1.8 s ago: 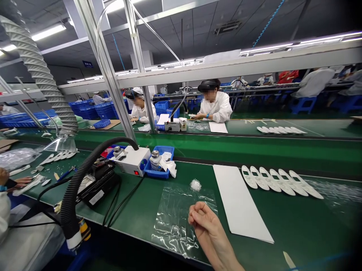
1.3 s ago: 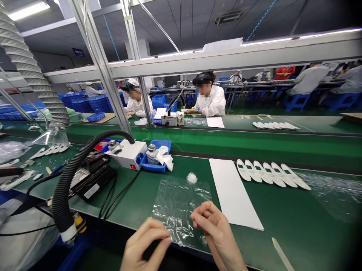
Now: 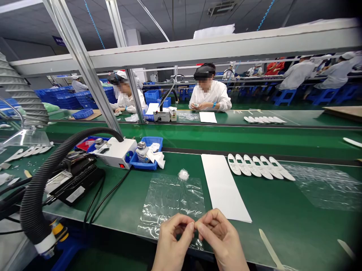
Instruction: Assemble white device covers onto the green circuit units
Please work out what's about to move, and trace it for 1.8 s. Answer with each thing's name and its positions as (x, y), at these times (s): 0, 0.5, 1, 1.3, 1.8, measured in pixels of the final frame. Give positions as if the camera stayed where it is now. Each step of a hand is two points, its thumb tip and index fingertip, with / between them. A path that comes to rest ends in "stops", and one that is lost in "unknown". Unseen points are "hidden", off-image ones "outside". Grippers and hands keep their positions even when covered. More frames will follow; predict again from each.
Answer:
left hand: (196, 223)/(196, 230) (195, 224)/(197, 231) (196, 228)/(198, 238) (198, 225)/(198, 233) (198, 227)/(199, 234)
right hand: (200, 222)/(206, 227) (201, 223)/(206, 227) (202, 227)/(209, 231) (201, 226)/(209, 233) (215, 221)/(219, 227)

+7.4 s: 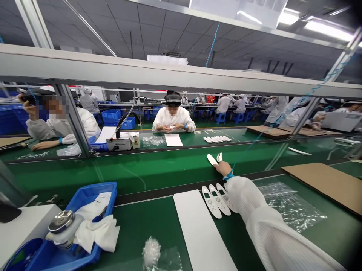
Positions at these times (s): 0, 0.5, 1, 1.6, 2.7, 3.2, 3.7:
white device body with green circuit board: hidden (214, 157) (166, 229) outside hidden hidden hidden
white device cover with buttons: hidden (205, 160) (180, 270) hidden hidden hidden hidden

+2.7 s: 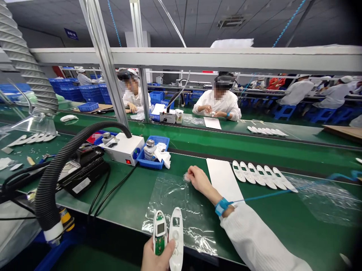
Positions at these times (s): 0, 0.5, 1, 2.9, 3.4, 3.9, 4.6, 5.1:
white device body with green circuit board: (160, 233) (137, 235) (140, 237) outside outside outside outside outside
white device cover with buttons: (176, 238) (154, 236) (157, 239) (124, 254) (66, 269) outside outside outside
left hand: (176, 236)/(171, 242) (154, 232)/(150, 241) (157, 235)/(152, 243) (51, 260)/(74, 254) outside outside outside/(82, 263) outside/(93, 262)
right hand: (190, 173)/(189, 175) (178, 214)/(179, 221) (177, 220)/(179, 230) (119, 236)/(114, 251) (64, 248)/(63, 269) (47, 256)/outside (110, 253)/outside (118, 263)/outside

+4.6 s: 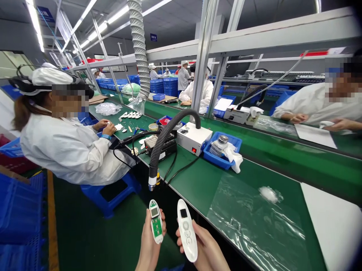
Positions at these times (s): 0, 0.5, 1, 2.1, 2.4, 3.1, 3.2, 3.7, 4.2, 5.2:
white device body with green circuit board: (156, 221) (174, 234) (183, 235) (251, 243) outside outside outside outside outside outside
white device cover with buttons: (187, 230) (204, 245) (203, 243) (263, 250) outside outside outside outside outside outside
left hand: (151, 207)/(161, 210) (165, 218)/(173, 215) (181, 223)/(179, 217) (230, 237)/(223, 228) unknown
right hand: (192, 218)/(179, 227) (203, 232)/(187, 242) (201, 243)/(186, 228) unknown

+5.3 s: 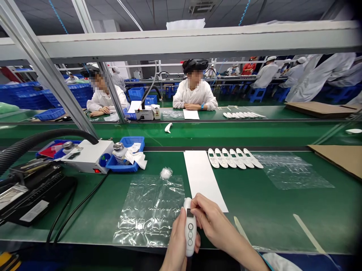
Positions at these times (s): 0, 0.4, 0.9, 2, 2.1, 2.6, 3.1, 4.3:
white device body with green circuit board: (188, 227) (183, 227) (180, 227) (166, 132) stops
white device cover with buttons: (191, 227) (188, 227) (181, 228) (166, 132) stops
left hand: (183, 205)/(196, 224) (185, 210)/(192, 214) (181, 213)/(190, 214) (118, 198)/(128, 194) (124, 194)/(133, 190) (130, 199)/(136, 189) (130, 199)/(136, 190) (127, 239)/(131, 240)
right hand: (195, 207)/(195, 216) (192, 204)/(192, 209) (182, 208)/(178, 208) (167, 174)/(166, 172) (167, 173)/(166, 173) (165, 174)/(164, 175) (165, 173)/(161, 168) (197, 191)/(202, 196)

